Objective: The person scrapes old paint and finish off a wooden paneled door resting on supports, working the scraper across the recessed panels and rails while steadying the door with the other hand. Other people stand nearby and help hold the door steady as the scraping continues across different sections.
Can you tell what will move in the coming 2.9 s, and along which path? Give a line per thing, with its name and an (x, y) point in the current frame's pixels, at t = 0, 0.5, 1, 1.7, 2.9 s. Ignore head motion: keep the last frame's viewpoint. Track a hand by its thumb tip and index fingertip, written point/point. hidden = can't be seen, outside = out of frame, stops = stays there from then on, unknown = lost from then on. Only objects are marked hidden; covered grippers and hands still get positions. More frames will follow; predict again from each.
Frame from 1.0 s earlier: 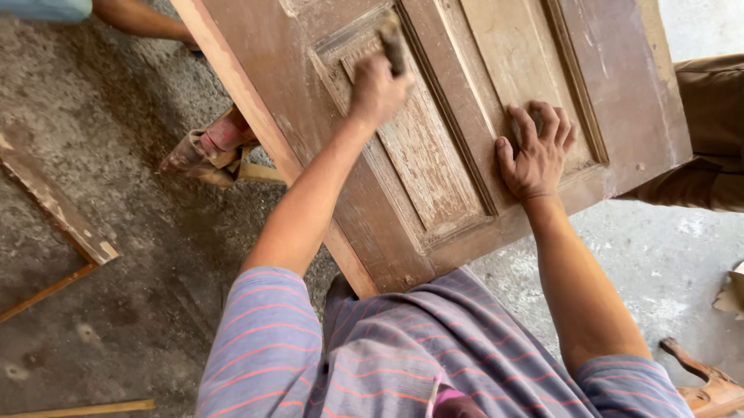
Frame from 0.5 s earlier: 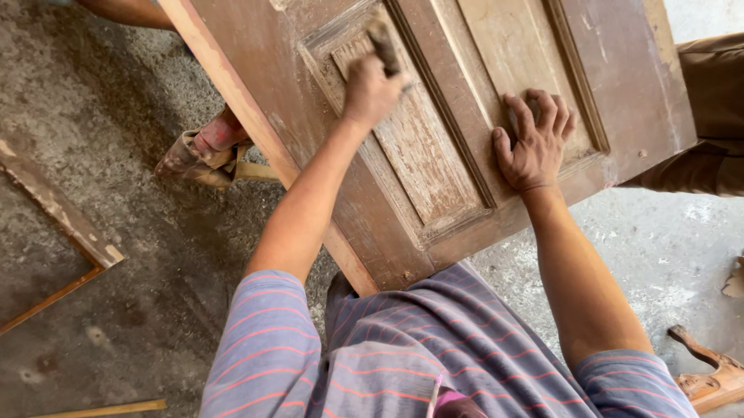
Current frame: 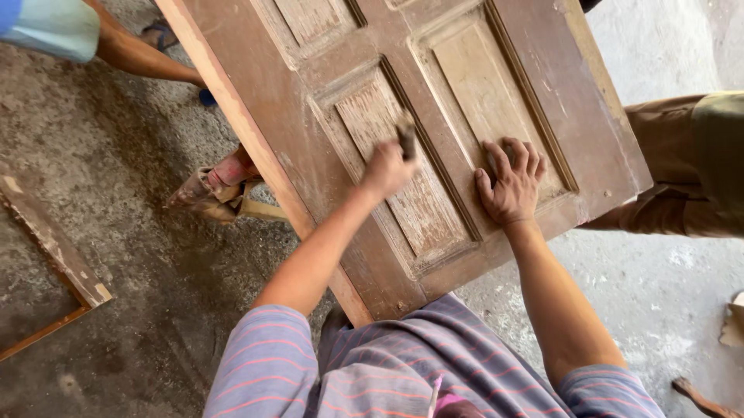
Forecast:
dark-handled metal paint scraper: (407, 137) (376, 175) (373, 200) (367, 184) (406, 178)
left hand: (411, 155)/(405, 162) (401, 183)/(395, 191) (396, 209)/(391, 207) (378, 203)/(380, 192) (343, 135)/(330, 112)
right hand: (476, 171)/(487, 144) (474, 159)/(485, 131) (445, 184)/(480, 144) (418, 203)/(453, 180) (404, 189)/(413, 172)

